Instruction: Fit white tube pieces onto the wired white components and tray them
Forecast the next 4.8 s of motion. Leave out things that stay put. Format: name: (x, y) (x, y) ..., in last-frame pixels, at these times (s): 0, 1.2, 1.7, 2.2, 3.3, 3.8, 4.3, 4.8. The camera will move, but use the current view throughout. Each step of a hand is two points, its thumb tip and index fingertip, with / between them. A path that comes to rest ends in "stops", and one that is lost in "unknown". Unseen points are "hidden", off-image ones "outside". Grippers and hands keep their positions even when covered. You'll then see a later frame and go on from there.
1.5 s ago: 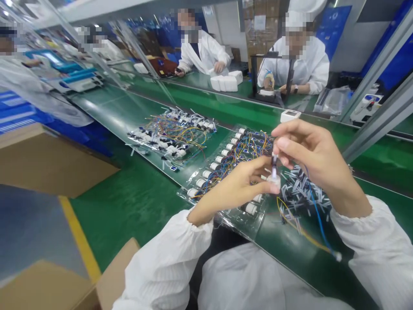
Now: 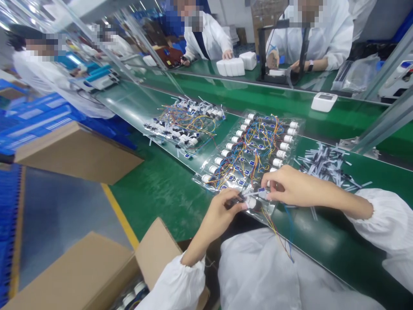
wired white cylindrical component: (250, 201) (229, 195) (259, 200) (250, 201) (257, 206) stops
left hand: (246, 202)/(243, 205) (233, 197)/(226, 191) (254, 205)/(255, 194) (246, 198)/(251, 192) (254, 206)/(253, 204) (245, 201)/(247, 203) (238, 215)/(245, 211) (191, 210)/(197, 203)
right hand: (268, 196)/(265, 195) (268, 176)/(262, 172) (262, 185)/(268, 194) (259, 189)/(259, 195) (277, 200)/(274, 204) (281, 205)/(266, 205) (258, 202)/(250, 202) (263, 194)/(262, 189)

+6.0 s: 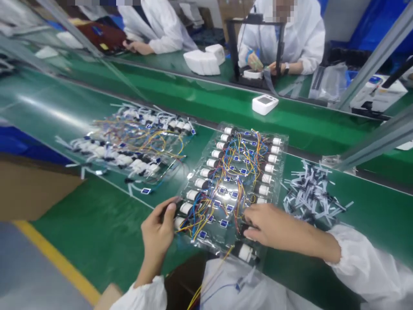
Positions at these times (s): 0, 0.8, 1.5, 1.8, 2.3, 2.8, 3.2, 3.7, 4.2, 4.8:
bunch of wired white components: (266, 176) (266, 176) (266, 176) (266, 176) (266, 176) (266, 176) (266, 176) (266, 176) (259, 191) (262, 171)
right hand: (247, 233)/(250, 228) (273, 217)/(263, 196) (245, 197)/(228, 171) (252, 179)/(238, 150) (254, 180)/(246, 140) (253, 182)/(241, 142) (252, 176)/(238, 147) (255, 169)/(237, 156) (256, 163)/(241, 145) (270, 127)/(269, 115)

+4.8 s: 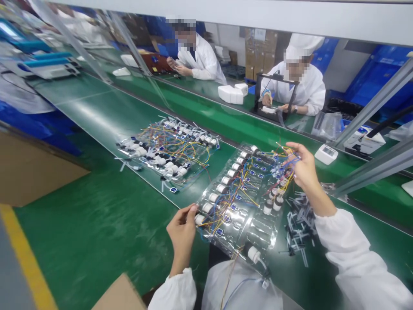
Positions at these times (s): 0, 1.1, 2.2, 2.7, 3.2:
bunch of wired white components: (279, 183) (346, 215) outside outside outside
wired white cylindrical component: hidden (281, 187) (349, 189) outside hidden
left hand: (196, 207)/(196, 206) (276, 199)/(273, 176) (357, 199)/(338, 194) outside unknown
right hand: (286, 154)/(285, 146) (344, 149)/(347, 131) outside outside outside

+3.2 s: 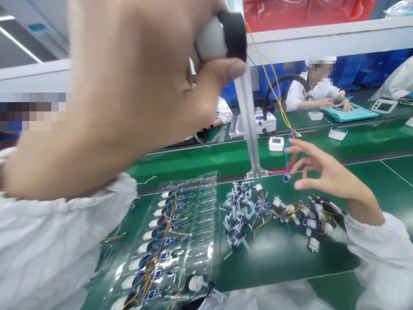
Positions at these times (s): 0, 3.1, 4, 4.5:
bunch of wired white components: (302, 215) (303, 215) (303, 212) (307, 196)
left hand: (234, 68)/(220, 31) (257, 298)/(262, 273) (265, 218)/(270, 225) (288, 179)/(291, 186)
right hand: (293, 185)/(287, 141) (271, 228)/(264, 215) (299, 211)/(300, 204) (309, 187)/(312, 186)

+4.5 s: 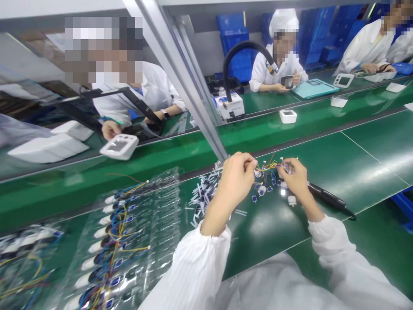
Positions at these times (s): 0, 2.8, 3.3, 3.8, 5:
bunch of wired white components: (279, 177) (287, 183) stops
wired white cylindrical component: (256, 170) (183, 297) outside hidden (46, 186)
white tube piece with black connector: hidden (233, 215) (247, 191) (89, 176) (107, 170)
left hand: (252, 164)/(256, 170) (181, 272)/(191, 276) outside unknown
right hand: (280, 167)/(282, 166) (226, 221)/(226, 211) (252, 194)/(250, 187) (84, 191)/(87, 188) (86, 180)/(90, 183)

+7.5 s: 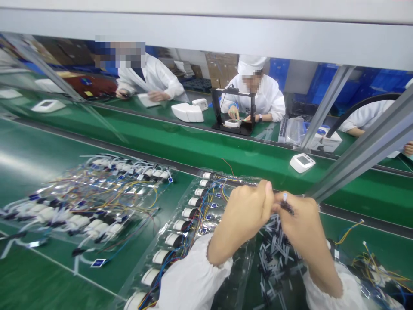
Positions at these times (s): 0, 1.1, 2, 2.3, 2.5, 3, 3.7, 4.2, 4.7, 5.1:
wired white cylindrical component: (268, 201) (303, 197) (287, 196) (288, 197) (290, 199) (293, 204) (296, 202) (296, 205) (305, 227) (234, 301)
white tube piece with black connector: (286, 204) (311, 179) (294, 191) (294, 192) (294, 193) (299, 199) (301, 198) (301, 201) (324, 207) (251, 283)
left hand: (269, 185)/(264, 203) (261, 175)/(269, 171) (271, 187)/(274, 188) (269, 189)/(275, 190) (273, 191)/(280, 191) (278, 199)/(284, 200) (279, 198)/(284, 197) (280, 196)/(290, 201) (282, 234)/(277, 234) outside
right hand: (278, 202)/(268, 212) (313, 173)/(311, 178) (283, 190)/(280, 194) (283, 192)/(279, 194) (283, 190)/(282, 195) (289, 194)/(287, 200) (292, 191)/(289, 198) (296, 192)/(287, 200) (317, 207)/(315, 213) (242, 278)/(242, 289)

